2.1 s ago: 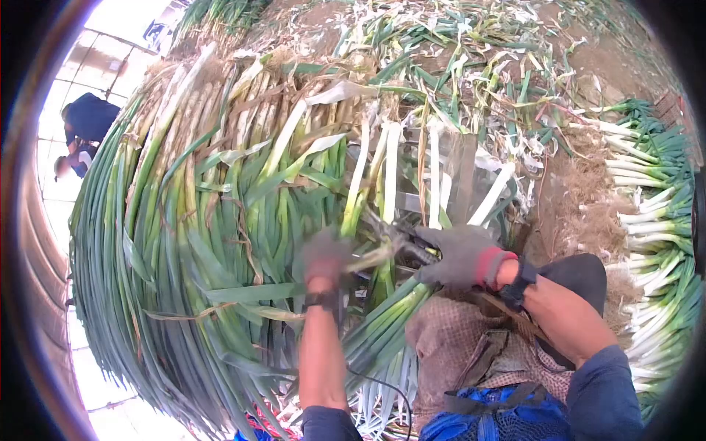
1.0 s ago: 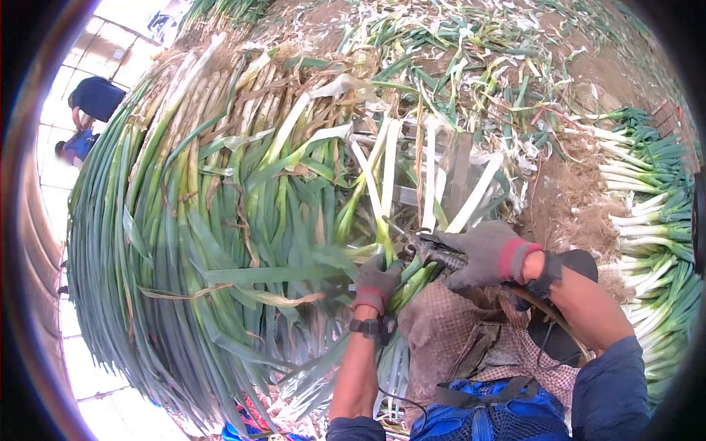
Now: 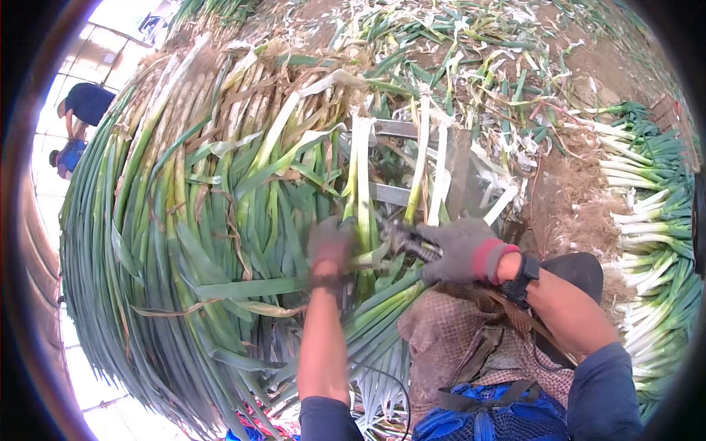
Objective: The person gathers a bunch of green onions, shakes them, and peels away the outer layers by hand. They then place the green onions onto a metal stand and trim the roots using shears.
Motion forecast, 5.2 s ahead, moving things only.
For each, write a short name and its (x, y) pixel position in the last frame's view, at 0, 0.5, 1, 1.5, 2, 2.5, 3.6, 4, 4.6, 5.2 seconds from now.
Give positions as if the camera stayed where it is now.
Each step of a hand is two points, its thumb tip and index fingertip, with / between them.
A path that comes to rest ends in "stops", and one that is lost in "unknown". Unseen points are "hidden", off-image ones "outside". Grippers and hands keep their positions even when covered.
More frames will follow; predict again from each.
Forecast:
metal air gun with hose: (408, 240) (396, 241) (387, 210) (397, 243) (384, 185) (404, 199) (428, 207) (426, 208) (405, 229) (403, 247)
green onion with pale stalk: (353, 182) (348, 187) (352, 191) (347, 195) (350, 193) (354, 198) (427, 236) hidden hidden hidden
green onion with white stalk: (364, 182) (360, 190) (360, 190) (360, 190) (360, 190) (364, 198) (442, 244) hidden hidden hidden
thick green onion: (268, 146) (268, 146) (268, 146) (268, 146) (268, 146) (268, 146) (268, 146) (268, 146) (268, 146) (276, 158)
left hand: (350, 220)/(342, 223) (347, 226)/(340, 232) (353, 233)/(343, 239) (348, 242)/(340, 246) (349, 243)/(340, 248) (374, 248)/(359, 242) (302, 279)/(290, 270) (336, 303)/(322, 288) (297, 257)/(280, 246) (273, 214)/(255, 210)
right hand: (422, 275)/(424, 234) (413, 272)/(419, 243) (399, 242)/(404, 206) (416, 274)/(408, 230) (396, 213)/(401, 181) (415, 236)/(419, 196) (436, 244)/(440, 216) (440, 247)/(437, 217) (422, 271)/(419, 222) (422, 290)/(417, 243)

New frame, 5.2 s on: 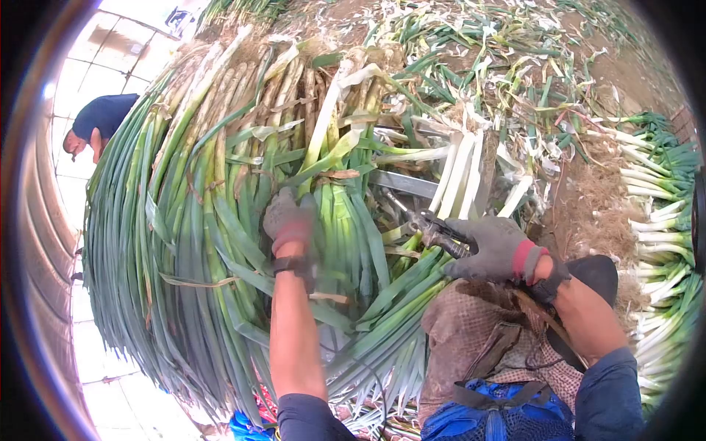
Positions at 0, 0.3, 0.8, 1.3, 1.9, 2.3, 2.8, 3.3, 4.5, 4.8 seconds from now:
metal air gun with hose: (435, 232) (436, 242) (383, 267) (387, 224) (387, 180) (396, 206) (434, 208) (439, 222) (414, 233) (395, 219)
thick green onion: (316, 146) (320, 143) (327, 170) (336, 189) (350, 191) (353, 195) (415, 204) (429, 187) stops
thin green onion: hidden hidden hidden hidden hidden hidden hidden (330, 139) (342, 174) (348, 183)
left hand: (309, 198)/(291, 194) (320, 201)/(302, 199) (337, 231)/(316, 229) (351, 240)/(335, 240) (363, 248)/(348, 241) (368, 249)/(355, 243) (416, 269)/(398, 260) (348, 201)/(326, 191) (359, 217)/(342, 212) (366, 243)/(354, 236)
right hand: (450, 272)/(447, 230) (455, 275)/(450, 229) (404, 295)/(405, 253) (404, 260)/(411, 224) (395, 209)/(408, 182) (411, 241)/(416, 204) (444, 244)/(448, 204) (452, 254)/(454, 212) (432, 272)/(431, 228) (414, 252)/(412, 210)

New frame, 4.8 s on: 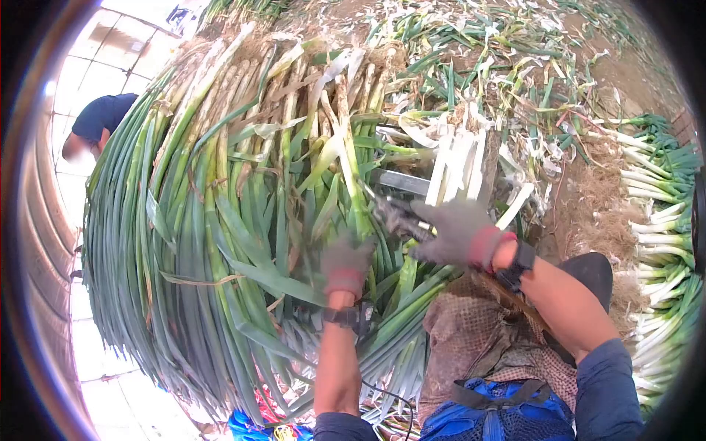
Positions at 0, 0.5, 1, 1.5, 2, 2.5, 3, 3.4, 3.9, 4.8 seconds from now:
metal air gun with hose: (398, 218) (380, 174) (404, 204) (405, 181) (452, 180) (421, 240) (392, 176) (423, 263) (405, 217) (392, 164)
thin green onion: (351, 182) (359, 188) (364, 191) (394, 202) (424, 211) (399, 218) stops
long straight green onion: hidden (345, 123) (345, 123) (345, 123) (345, 123) (357, 161) (362, 171) (360, 180) (360, 185) (365, 186)
left hand: (368, 242)/(356, 235) (387, 253)/(372, 244) (398, 263)/(383, 254) (413, 280)/(398, 272) (398, 269)/(389, 250) (374, 207)/(354, 208) (382, 227)/(362, 225) (383, 232)/(362, 231) (385, 237)/(364, 236) (382, 247)/(376, 240)
right hand: (417, 252)/(415, 209) (394, 199)/(397, 167) (422, 234)/(418, 190) (415, 209)/(417, 169) (460, 221)/(467, 186) (438, 263)/(441, 226) (403, 204)/(409, 172) (441, 286)/(441, 248) (422, 247)/(425, 213) (408, 189)/(410, 163)

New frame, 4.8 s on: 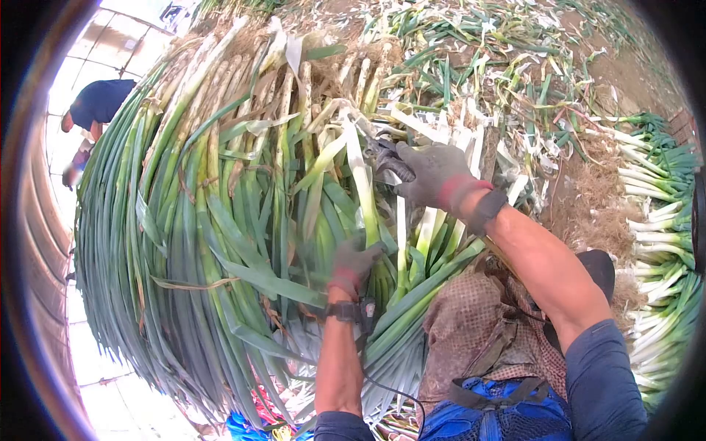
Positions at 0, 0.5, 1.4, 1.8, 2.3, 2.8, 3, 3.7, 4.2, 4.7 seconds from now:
metal air gun with hose: (388, 161) (433, 230) (441, 208) (424, 118) (423, 101) (493, 148) (430, 198) (413, 228) (434, 245) (417, 171)
thin green onion: (402, 218) (402, 218) (433, 243) (413, 198) (405, 182) hidden hidden hidden hidden hidden
long straight green onion: (362, 184) (369, 187) (414, 208) (401, 191) (395, 180) (415, 183) stops
green onion with loose skin: hidden hidden hidden hidden hidden hidden (327, 160) (350, 163) (374, 174) (374, 172)
left hand: (378, 246)/(371, 239) (382, 251)/(375, 245) (419, 255)/(408, 247) (417, 254)/(406, 242) (419, 254)/(405, 246) (383, 225)/(361, 210) (345, 220)/(317, 210) (361, 225)/(351, 219) (372, 231)/(358, 228) (370, 228)/(357, 228)
right hand: (405, 187)/(407, 160) (452, 255)/(446, 212) (454, 237)/(455, 202) (432, 139)/(434, 117) (438, 115)/(430, 103) (496, 173)/(484, 138) (451, 233)/(440, 193) (439, 262)/(427, 217) (445, 274)/(437, 230) (424, 196)/(423, 161)

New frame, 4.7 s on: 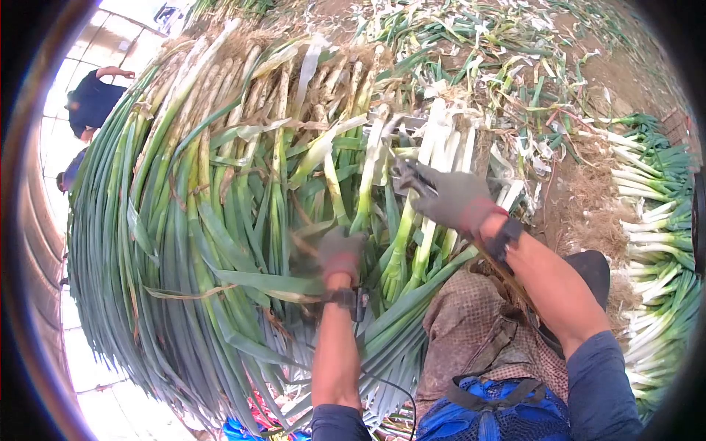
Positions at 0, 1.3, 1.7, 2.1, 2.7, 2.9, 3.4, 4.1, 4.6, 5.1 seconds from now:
metal air gun with hose: (410, 178) (409, 179) (417, 232) (391, 256) (374, 205) (373, 185) (375, 184) (435, 216) (410, 246) (389, 224)
green onion with loose skin: (367, 179) (372, 180) (411, 191) (397, 185) (397, 185) hidden hidden hidden hidden hidden
slim green onion: (332, 182) (336, 183) (336, 193) (333, 191) (333, 181) (338, 180) (342, 180) (427, 183) (376, 165) (376, 165)
slightly curved green onion: hidden hidden hidden (279, 148) (279, 148) (279, 148) (279, 148) (279, 148) (280, 147) (317, 157)
left hand: (363, 234)/(349, 234) (365, 234)/(350, 231) (392, 249)/(383, 242) (345, 242)/(334, 237) (362, 234)/(344, 232) (365, 235)/(351, 235) (366, 235)/(352, 233) (413, 257)/(414, 239) (288, 200)/(272, 192) (331, 207)/(314, 204)
right hand: (417, 203)/(417, 167) (412, 206)/(414, 169) (428, 260)/(422, 217) (404, 272)/(396, 233) (385, 223)/(376, 181) (383, 206)/(377, 166) (392, 208)/(385, 170) (453, 240)/(444, 196) (426, 281)/(413, 230) (401, 265)/(395, 216)

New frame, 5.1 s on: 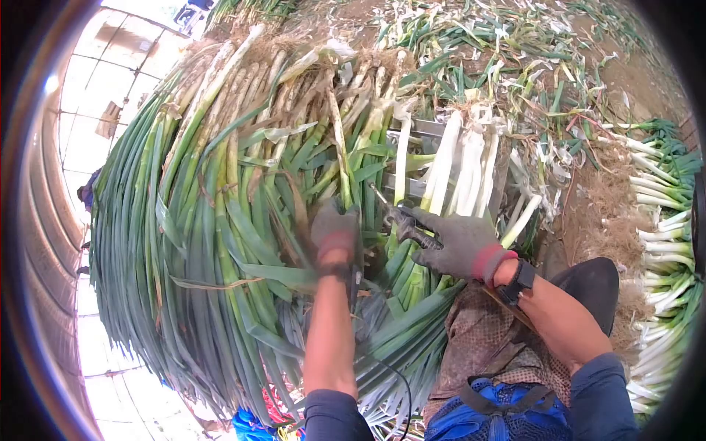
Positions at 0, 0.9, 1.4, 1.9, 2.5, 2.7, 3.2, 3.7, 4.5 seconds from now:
metal air gun with hose: (409, 226) (383, 168) (382, 167) (456, 182) (429, 234) (430, 221) (442, 228) (445, 227) (442, 255)
slightly curved green onion: (342, 160) (354, 171) (364, 174) (436, 208) (435, 197) stops
left hand: (355, 208)/(338, 204) (370, 228)/(352, 219) (384, 238)/(366, 229) (433, 289)/(420, 271) (291, 248)/(272, 229) (360, 256)/(343, 241) (358, 284)/(332, 261) (340, 283)/(337, 265) (353, 277)/(324, 256)
right hand: (420, 265)/(415, 218) (390, 192)/(389, 152) (397, 196)/(396, 159) (460, 218)/(458, 171) (438, 258)/(434, 210) (440, 257)/(433, 212) (453, 260)/(449, 216) (454, 259)/(448, 212) (457, 284)/(447, 237)

